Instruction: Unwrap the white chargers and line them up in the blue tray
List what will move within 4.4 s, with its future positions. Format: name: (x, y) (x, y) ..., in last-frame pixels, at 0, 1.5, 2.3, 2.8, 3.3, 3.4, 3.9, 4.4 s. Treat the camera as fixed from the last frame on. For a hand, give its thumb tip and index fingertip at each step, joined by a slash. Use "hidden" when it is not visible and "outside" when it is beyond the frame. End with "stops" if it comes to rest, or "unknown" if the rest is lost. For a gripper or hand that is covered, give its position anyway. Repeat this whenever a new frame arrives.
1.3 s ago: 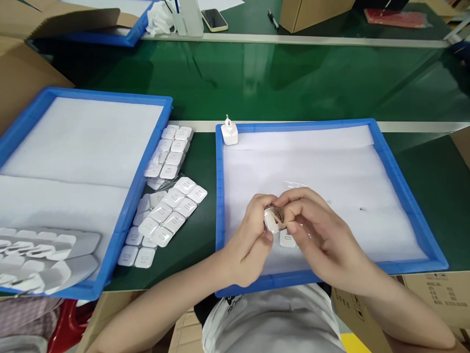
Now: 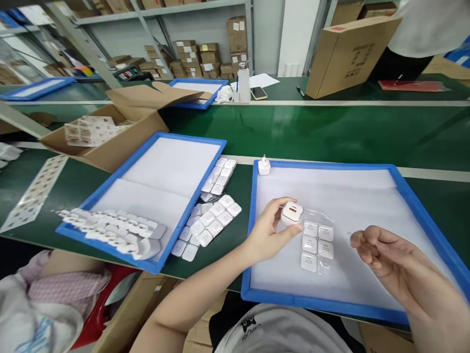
white USB charger: (292, 214) (284, 203) (286, 228) (289, 235) (293, 249) (294, 253) (293, 248) (286, 226)
clear sheet of white faceplates: (317, 242) (317, 242) (306, 236) (324, 230) (325, 255) (327, 254) (323, 236) (302, 223)
white charger faceplate: (311, 228) (311, 228) (303, 220) (318, 221) (322, 228) (322, 232) (364, 211) (330, 229)
left hand: (306, 229)/(295, 204) (301, 202)/(286, 192) (300, 238)/(297, 234) (299, 251)/(312, 237) (303, 262)/(326, 251) (302, 265)/(327, 257) (296, 258)/(318, 246) (311, 239)/(292, 231)
right hand: (368, 242)/(366, 250) (390, 238)/(375, 234) (309, 233)/(302, 223) (338, 224)/(331, 224) (322, 245)/(317, 231) (323, 243)/(319, 234) (367, 208)/(364, 215) (332, 243)/(335, 237)

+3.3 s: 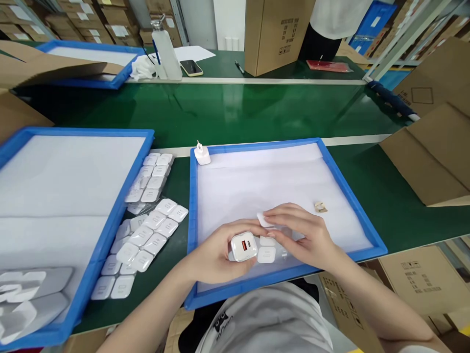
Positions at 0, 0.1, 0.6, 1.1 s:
white USB charger: (243, 247) (245, 251) (246, 244) (235, 224)
clear sheet of white faceplates: (271, 245) (273, 243) (270, 223) (251, 215)
white charger faceplate: (264, 219) (265, 223) (299, 191) (272, 218)
left hand: (255, 257)/(273, 239) (254, 261)/(274, 245) (249, 253)/(267, 234) (260, 230)/(242, 226)
right hand: (270, 233)/(263, 222) (271, 231)/(265, 224) (302, 186)/(301, 193) (279, 228)/(280, 222)

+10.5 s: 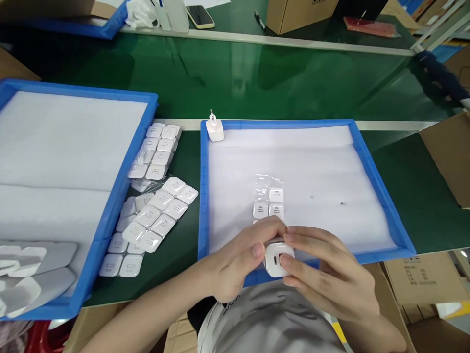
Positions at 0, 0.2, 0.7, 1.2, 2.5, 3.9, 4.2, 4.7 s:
white USB charger: (278, 257) (279, 258) (281, 257) (278, 260) (282, 269) (237, 142) (238, 142) (235, 129)
white USB charger: hidden hidden hidden hidden hidden outside (31, 313) (33, 294)
left hand: (272, 241)/(294, 256) (276, 245)/(299, 256) (277, 243)/(297, 254) (290, 262)/(295, 262) (298, 286)/(299, 264) (23, 342)/outside (51, 294)/outside (70, 278)/outside
right hand: (292, 270)/(277, 261) (292, 266)/(278, 262) (290, 279)/(300, 246) (281, 271)/(313, 244) (296, 271)/(327, 284) (233, 140)/(230, 139) (234, 143)/(224, 126) (299, 189)/(291, 163)

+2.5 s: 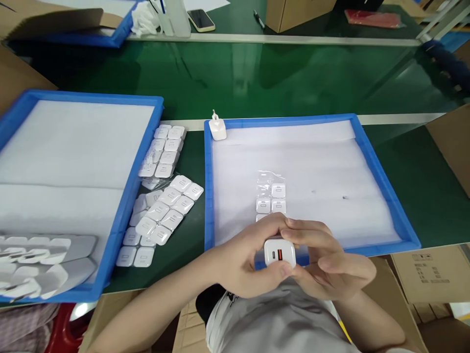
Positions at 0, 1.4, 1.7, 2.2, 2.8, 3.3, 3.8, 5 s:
white USB charger: (280, 253) (238, 139) (239, 139) (237, 126) stops
clear sheet of white faceplates: (271, 197) (271, 197) (271, 197) (271, 197) (268, 201) (305, 210) (311, 200) (311, 200)
white USB charger: hidden (22, 318) (59, 296) (60, 280) (225, 238) (259, 240) (307, 244) (292, 231)
white USB charger: hidden hidden outside outside (202, 229) (231, 216) (254, 206) (254, 206)
left hand: (296, 269)/(297, 249) (55, 318)/outside (75, 280)/outside (91, 267)/(4, 294) (224, 244)/(191, 213) (248, 228)/(272, 222) (314, 269)/(295, 230) (299, 253)/(307, 229)
right hand: (295, 257)/(320, 263) (234, 138)/(232, 137) (236, 140)/(225, 124) (299, 182)/(290, 157) (283, 185)/(274, 176) (313, 185)/(310, 187) (334, 260)/(330, 214) (307, 249)/(308, 234)

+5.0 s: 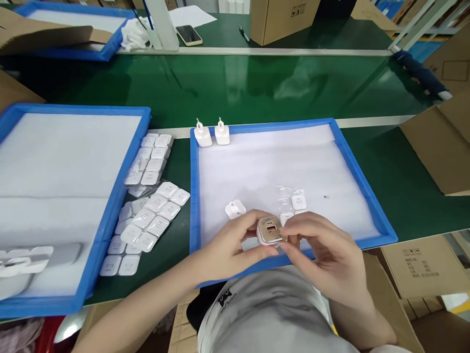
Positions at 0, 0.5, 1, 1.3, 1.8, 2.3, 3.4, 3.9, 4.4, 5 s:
white USB charger: (269, 231) (263, 235) (261, 236) (261, 236) (259, 236) (257, 237) stops
brown backing paper: (270, 229) (266, 233) (265, 234) (264, 233) (261, 234) (260, 236) stops
left hand: (277, 253)/(284, 229) (265, 251)/(281, 228) (260, 252)/(276, 236) (260, 252)/(275, 237) (265, 246)/(269, 241) (263, 248)/(266, 243) (259, 254)/(267, 244) (261, 253)/(269, 243) (258, 257)/(267, 245) (261, 255)/(271, 241)
right hand: (283, 248)/(279, 234) (272, 252)/(268, 238) (275, 250)/(267, 251) (273, 247)/(266, 250) (270, 242)/(265, 247) (269, 245)/(264, 250) (268, 248)/(260, 255) stops

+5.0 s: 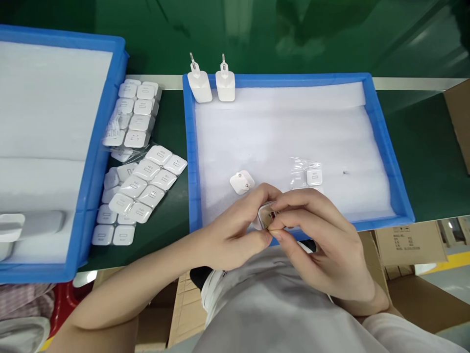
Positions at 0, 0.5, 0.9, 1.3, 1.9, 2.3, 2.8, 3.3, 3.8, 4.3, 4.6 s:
brown backing paper: (269, 216) (269, 215) (270, 214) (270, 215) (271, 214) (270, 213) (271, 213) (270, 214) (278, 215) (343, 181) (339, 193)
left hand: (271, 233)/(284, 219) (270, 234)/(284, 217) (271, 236)/(279, 219) (276, 235)/(282, 217) (271, 236)/(284, 215) (266, 236)/(281, 216) (274, 236)/(281, 217) (271, 237)/(282, 217) (271, 234)/(281, 216) (273, 238)/(284, 213) (274, 227)/(283, 205)
right hand: (279, 230)/(273, 235) (282, 228)/(275, 233) (284, 228)/(275, 233) (282, 228)/(275, 233) (279, 231)/(271, 235) (279, 228)/(271, 233) (281, 224)/(274, 232) (282, 224)/(276, 230) (291, 218)/(288, 227) (352, 192)/(350, 196) (341, 190)/(335, 184)

